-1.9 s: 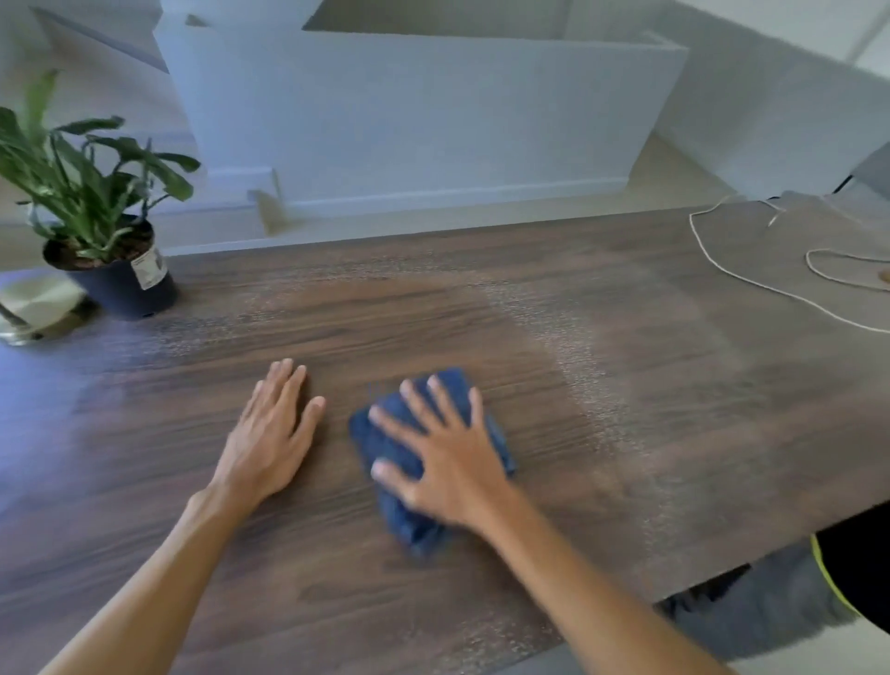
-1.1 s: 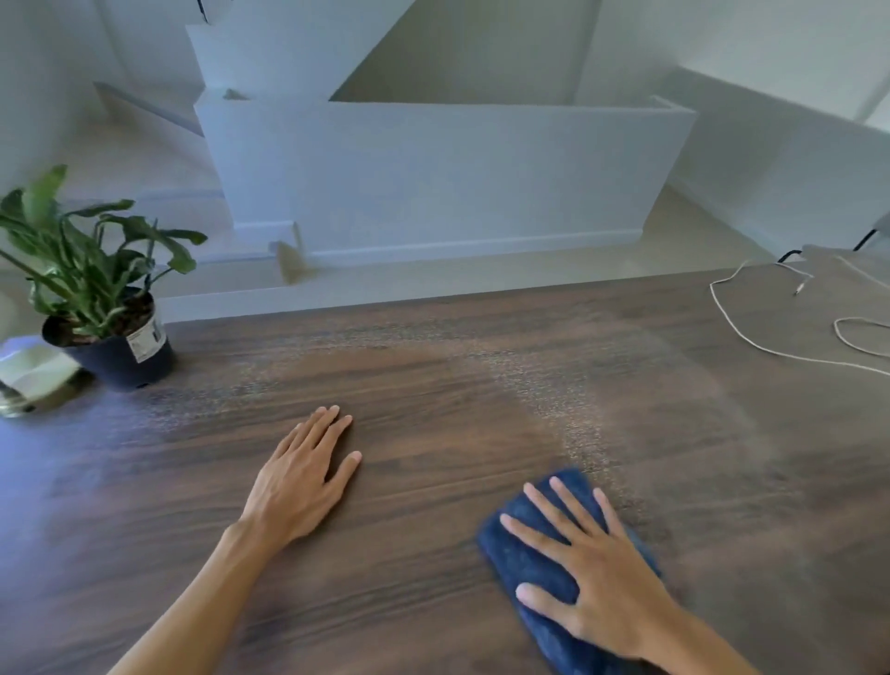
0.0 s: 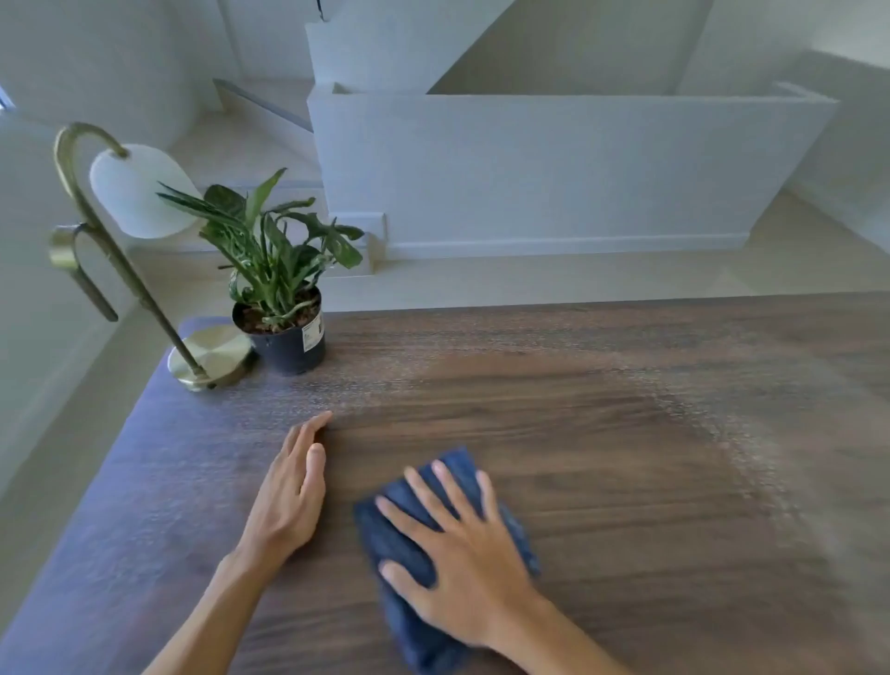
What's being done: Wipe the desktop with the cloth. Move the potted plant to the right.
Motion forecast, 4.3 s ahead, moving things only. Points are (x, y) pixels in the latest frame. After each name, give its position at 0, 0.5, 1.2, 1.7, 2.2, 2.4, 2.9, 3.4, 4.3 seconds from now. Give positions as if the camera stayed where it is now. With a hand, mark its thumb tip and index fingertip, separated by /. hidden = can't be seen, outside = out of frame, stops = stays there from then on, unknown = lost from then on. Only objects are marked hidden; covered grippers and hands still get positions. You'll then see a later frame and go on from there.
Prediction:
blue cloth: (442, 557) outside outside outside (691, 670) (687, 634) (684, 616) (684, 616) hidden
left hand: (316, 441)/(334, 415) (284, 546)/(308, 502) outside/(344, 603) outside outside/(395, 640) outside/(414, 601) (393, 648)/(361, 565) (260, 458)/(229, 410) (259, 378)/(258, 338)
right hand: (389, 570)/(385, 504) outside/(340, 612) outside outside (629, 655)/(631, 575) (629, 618)/(633, 546) (592, 577)/(588, 518) (417, 437)/(426, 398) (310, 357)/(336, 302)

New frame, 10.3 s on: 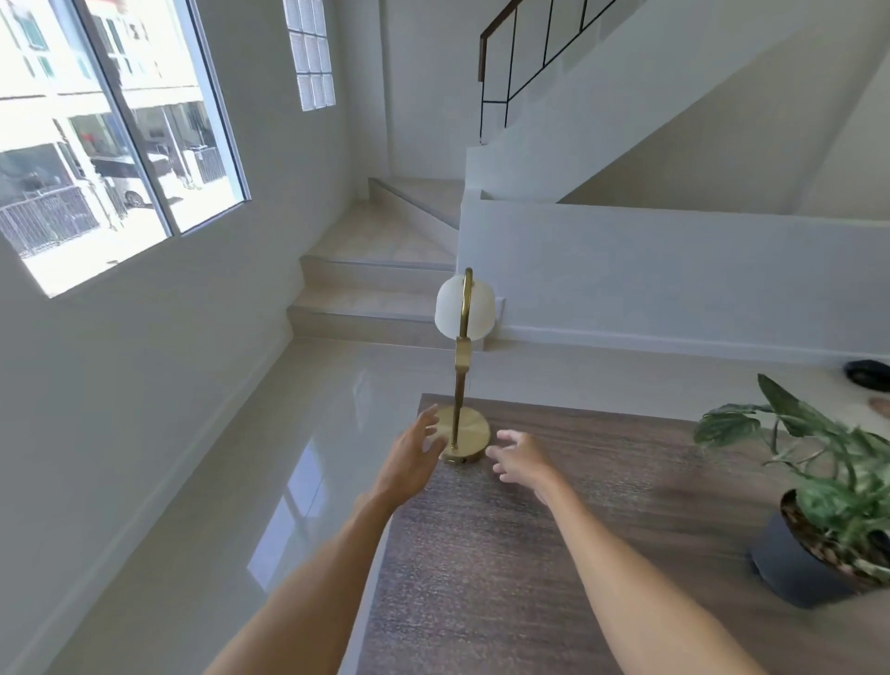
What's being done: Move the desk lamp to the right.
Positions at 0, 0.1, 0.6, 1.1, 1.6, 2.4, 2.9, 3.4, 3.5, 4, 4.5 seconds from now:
brass desk lamp with white shade: (463, 366) (463, 366) (466, 366) (468, 360) (493, 371) (608, 447) (695, 474) (722, 474) (727, 480) (725, 479) (708, 467)
left hand: (448, 436)/(442, 410) (453, 427)/(452, 402) (459, 408)/(466, 405) (468, 395)/(470, 391) (494, 404)/(495, 396) (600, 487)/(610, 474) (682, 516)/(694, 507) (711, 517)/(720, 505) (703, 521)/(715, 510) (699, 524)/(720, 519) (686, 513)/(692, 496)
right hand: (489, 451)/(500, 433) (485, 450)/(497, 434) (471, 444)/(477, 441) (479, 445)/(485, 440) (502, 464)/(507, 464) (601, 543)/(612, 532) (678, 573)/(678, 562) (698, 554)/(698, 536) (698, 548)/(697, 532) (699, 548)/(684, 524) (680, 545)/(682, 537)

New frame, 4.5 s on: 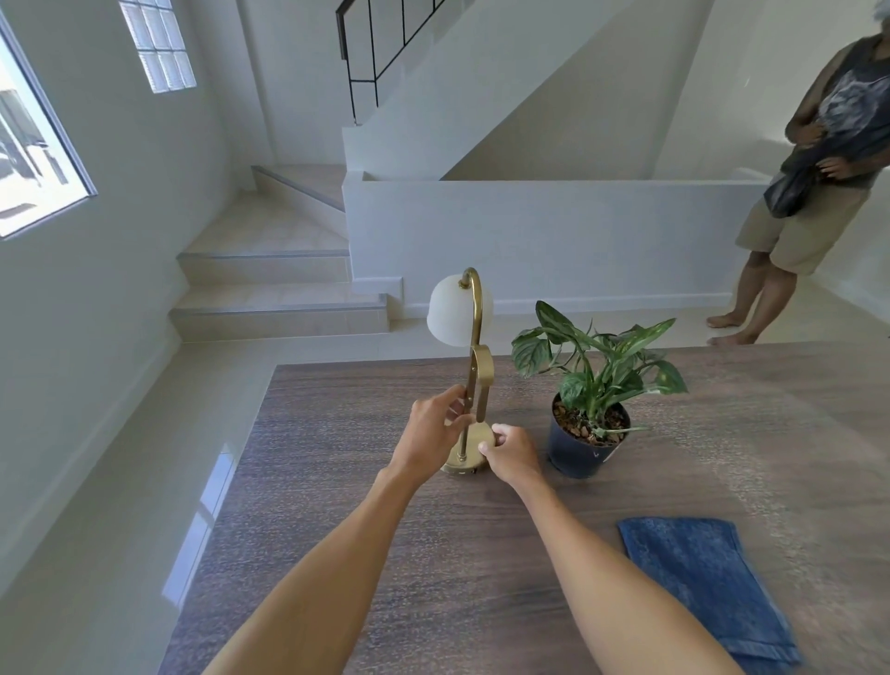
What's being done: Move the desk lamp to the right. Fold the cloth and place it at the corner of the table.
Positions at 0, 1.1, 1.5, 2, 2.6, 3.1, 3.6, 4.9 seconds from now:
blue cloth: (704, 590) (704, 590) (704, 590) (671, 580) (667, 542) (619, 509) (417, 600) outside
left hand: (469, 416)/(474, 402) (523, 493)/(515, 509) (623, 532)/(616, 538) (653, 543)/(641, 531) (651, 505)/(647, 499) (588, 496)/(600, 494) (336, 576)/(338, 589) (187, 634)/(189, 619)
right hand: (487, 448)/(493, 443) (582, 488)/(561, 479) (672, 518)/(655, 490) (702, 540)/(696, 522) (714, 498)/(708, 496) (681, 484)/(683, 497) (456, 561)/(460, 564) (295, 625)/(297, 617)

